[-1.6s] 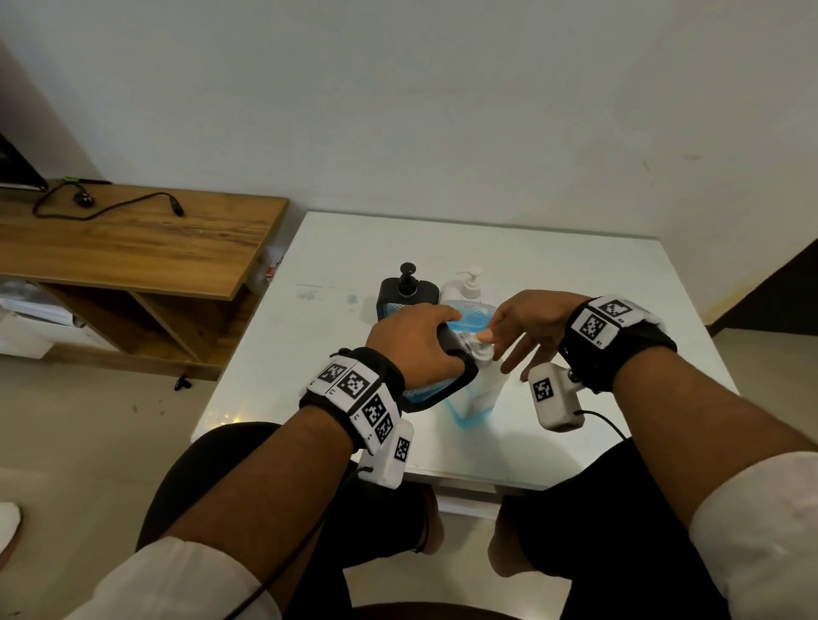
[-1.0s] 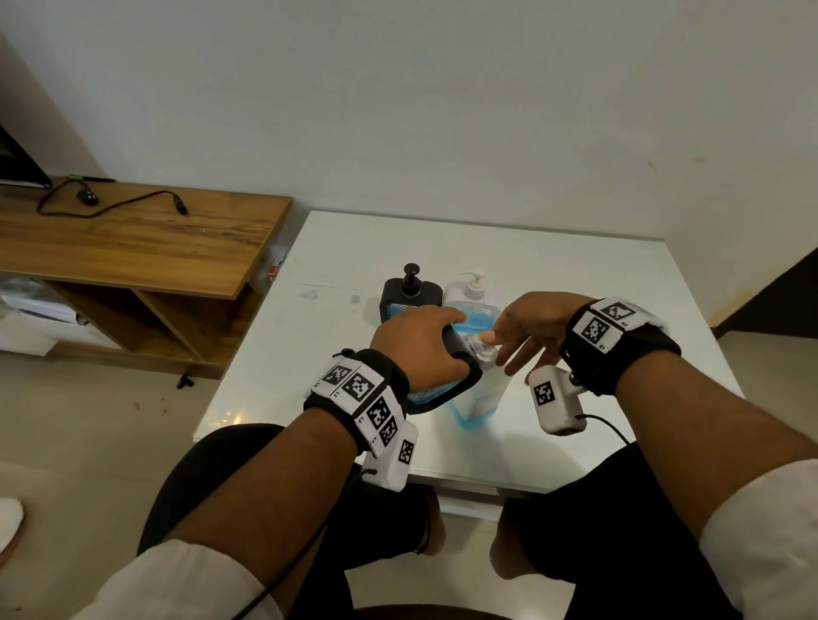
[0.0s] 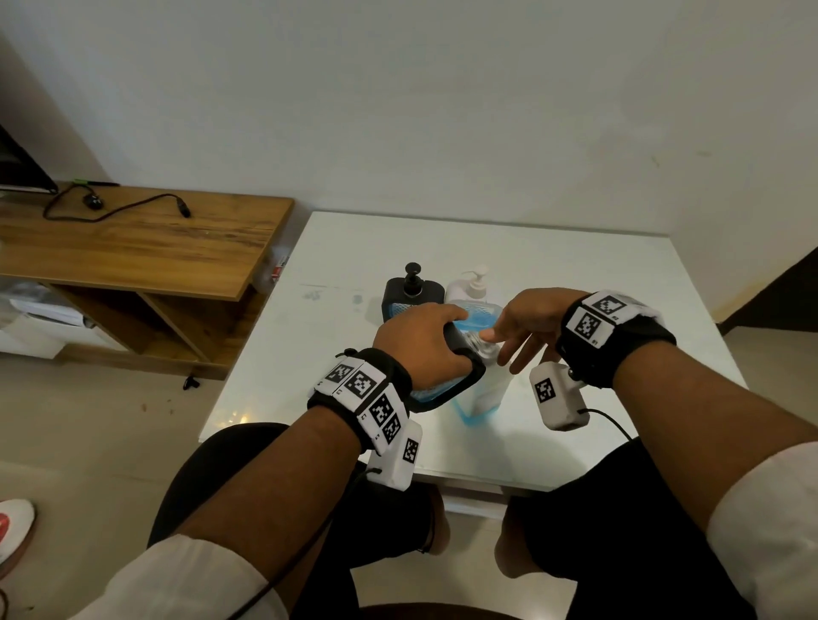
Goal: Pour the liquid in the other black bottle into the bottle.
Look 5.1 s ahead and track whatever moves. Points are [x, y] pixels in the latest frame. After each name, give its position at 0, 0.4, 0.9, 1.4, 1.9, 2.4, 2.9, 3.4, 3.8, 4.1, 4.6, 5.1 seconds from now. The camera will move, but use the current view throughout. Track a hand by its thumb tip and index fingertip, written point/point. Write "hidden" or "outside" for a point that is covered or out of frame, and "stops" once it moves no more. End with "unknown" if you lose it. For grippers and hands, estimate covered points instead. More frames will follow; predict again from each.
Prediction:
black bottle without pump: [441, 368] [428, 374] [426, 371] [434, 369] [425, 365] stops
left hand: [468, 356]/[465, 309] [448, 362]/[441, 313] [443, 365]/[430, 314] [455, 361]/[445, 310] [449, 357]/[440, 312] [452, 349]/[444, 305] [451, 356]/[445, 308] [450, 355]/[445, 305] stops
right hand: [484, 343]/[491, 345] [473, 330]/[485, 332] [476, 308]/[458, 342] [475, 308]/[457, 338] [469, 309]/[460, 335] [466, 315]/[456, 335] [463, 316]/[457, 336] [461, 318]/[457, 336] [461, 317]/[453, 334] stops

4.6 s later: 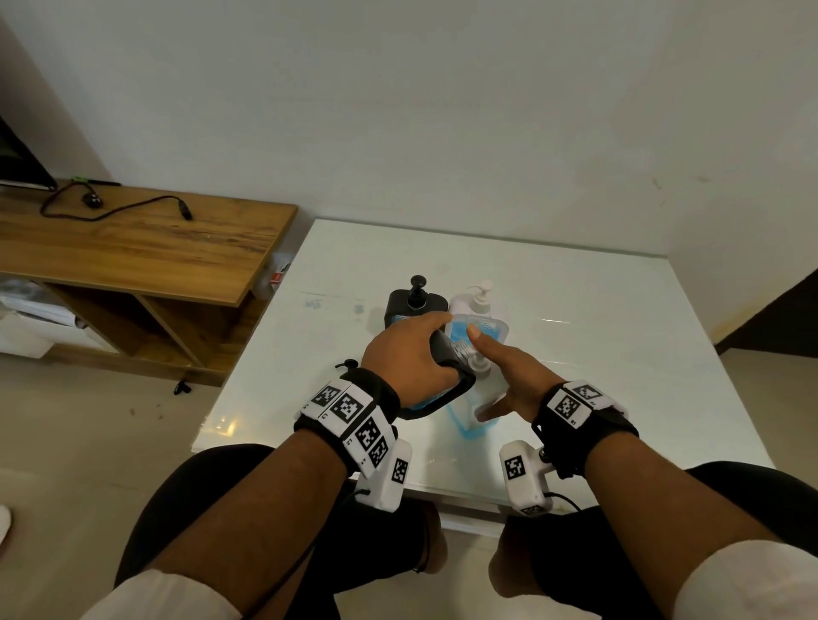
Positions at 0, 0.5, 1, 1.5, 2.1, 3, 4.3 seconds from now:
left hand: [456, 366]/[451, 313] [455, 366]/[451, 315] [455, 368]/[453, 315] [454, 366]/[452, 316] [453, 367]/[451, 319] [453, 371]/[448, 319] [468, 368]/[465, 324]
right hand: [465, 328]/[455, 347] [464, 330]/[452, 347] [462, 330]/[453, 346] [464, 327]/[454, 344] [466, 325]/[454, 343] [470, 326]/[457, 347] [484, 330]/[485, 354]

